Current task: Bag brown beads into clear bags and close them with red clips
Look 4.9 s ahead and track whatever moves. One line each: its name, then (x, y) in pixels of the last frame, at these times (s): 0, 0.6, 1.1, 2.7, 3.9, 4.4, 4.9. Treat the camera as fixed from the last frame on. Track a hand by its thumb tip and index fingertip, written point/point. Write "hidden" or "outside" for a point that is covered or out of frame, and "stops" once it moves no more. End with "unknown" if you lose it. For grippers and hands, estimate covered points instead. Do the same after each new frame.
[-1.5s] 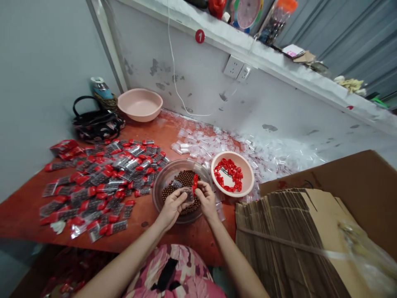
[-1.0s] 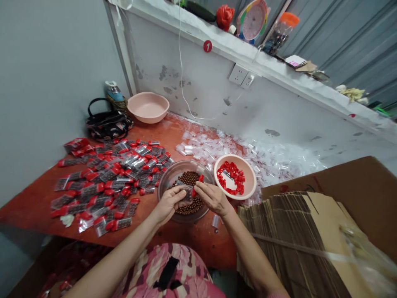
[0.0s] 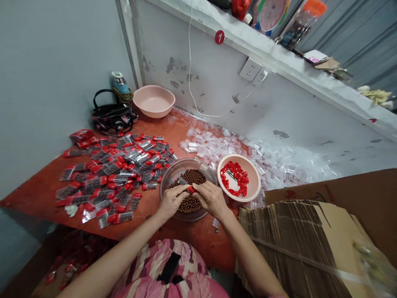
clear bead bags: hidden hidden hidden (179, 189) (187, 186) (189, 188) (191, 187)
left hand: (189, 194)/(193, 187) (191, 197)/(197, 191) (187, 190)/(191, 185) (180, 192)/(181, 190) (187, 188)/(190, 182) (190, 191)/(193, 185) (191, 190)/(193, 185)
right hand: (195, 195)/(192, 186) (199, 194)/(192, 189) (192, 186)/(186, 184) (183, 184)/(184, 177) (192, 199)/(189, 201) (197, 186)/(194, 180) (216, 188)/(214, 184)

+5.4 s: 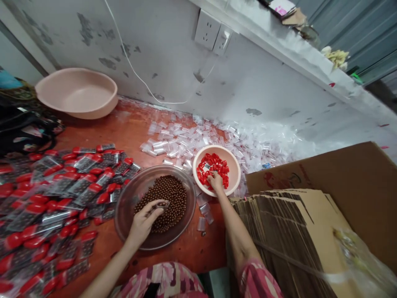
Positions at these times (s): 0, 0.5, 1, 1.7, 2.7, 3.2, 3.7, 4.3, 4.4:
clear bead bags: (160, 205) (175, 208) (163, 227) (157, 236) (152, 242) (152, 235) (154, 242) (41, 202) (31, 202)
red clips: hidden (186, 194) (172, 214) (169, 231) (158, 235) (165, 227) (159, 233) (55, 189) hidden
left hand: (162, 209)/(164, 202) (174, 207)/(178, 201) (162, 226)/(164, 216) (158, 244)/(165, 229) (156, 238)/(162, 226) (154, 233)/(158, 221) (154, 236)/(161, 225) (53, 198)/(47, 189) (42, 199)/(27, 191)
right hand: (209, 175)/(208, 172) (195, 192)/(197, 189) (179, 218)/(173, 212) (169, 229)/(169, 224) (165, 240)/(153, 231) (178, 225)/(176, 217) (161, 232)/(155, 233) (155, 215)/(152, 203) (149, 223)/(147, 204)

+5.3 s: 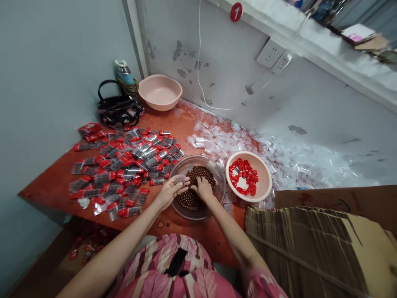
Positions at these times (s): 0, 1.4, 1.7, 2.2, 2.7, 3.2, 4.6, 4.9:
clear bead bags: (181, 180) (193, 190) (194, 186) (191, 183) (192, 181) (187, 182) hidden (200, 183)
left hand: (182, 183)/(185, 177) (197, 195)/(199, 187) (194, 191)/(196, 182) (191, 187)/(193, 179) (193, 185)/(195, 177) (188, 186)/(189, 178) unknown
right hand: (192, 185)/(196, 178) (221, 174)/(217, 175) (216, 177)/(212, 178) (232, 177)/(229, 175) (231, 183)/(232, 183) (200, 188)/(198, 188) (238, 178)/(237, 178) (235, 178)/(235, 177)

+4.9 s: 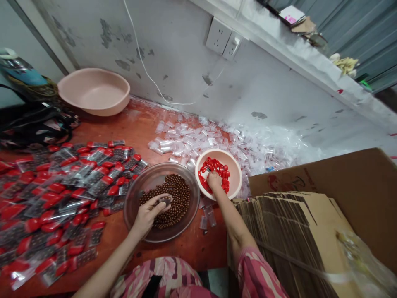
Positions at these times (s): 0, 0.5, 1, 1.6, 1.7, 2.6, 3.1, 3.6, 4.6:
clear bead bags: (164, 201) (176, 204) (170, 216) (163, 225) (162, 226) (146, 208) (156, 214) (157, 215) (156, 223)
red clips: (210, 175) (194, 192) (178, 204) (168, 223) (166, 224) (182, 209) (171, 213) (172, 212) (161, 220)
left hand: (164, 204)/(167, 195) (175, 206)/(179, 198) (168, 220)/(172, 206) (164, 225)/(169, 214) (163, 225)/(169, 215) (155, 218)/(159, 206) (158, 219)/(163, 208) (157, 217)/(162, 206) (160, 221)/(164, 207)
right hand: (209, 177)/(209, 176) (201, 189)/(198, 179) (180, 208)/(179, 198) (172, 227)/(166, 215) (170, 230)/(164, 218) (186, 211)/(185, 199) (176, 218)/(168, 207) (176, 218)/(169, 206) (168, 224)/(160, 212)

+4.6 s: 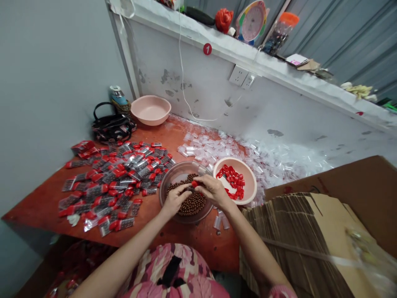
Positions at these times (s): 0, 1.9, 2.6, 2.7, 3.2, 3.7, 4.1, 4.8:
clear bead bags: (189, 190) (185, 197) hidden hidden hidden hidden hidden hidden
red clips: (195, 184) (188, 191) hidden hidden hidden hidden hidden hidden
bunch of clear bags: hidden (221, 219) (221, 219) (221, 219) (213, 221) (213, 218) (216, 223) (207, 217)
left hand: (190, 192)/(193, 185) (183, 194)/(184, 188) unknown
right hand: (198, 187)/(194, 179) (195, 196)/(188, 194) (225, 211)/(225, 208) (225, 212)/(224, 207) (220, 227)/(225, 216) (224, 226)/(228, 217) (216, 230)/(218, 218) (216, 228)/(219, 216)

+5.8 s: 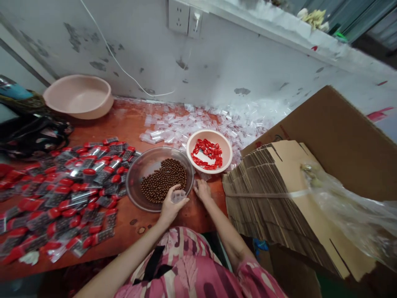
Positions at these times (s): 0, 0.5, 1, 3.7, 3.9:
clear bowl of brown beads: (160, 179) (160, 179) (160, 179) (151, 176) (147, 178)
bunch of clear bags: (178, 196) (183, 198) (171, 205) (131, 188) (139, 181)
left hand: (187, 198)/(181, 186) (192, 203)/(184, 183) (179, 212)/(178, 184) (145, 203)/(139, 193) (135, 202)/(133, 196)
right hand: (195, 187)/(195, 181) (190, 206)/(192, 196) (184, 218)/(179, 191) (135, 197)/(132, 182) (141, 193)/(142, 175)

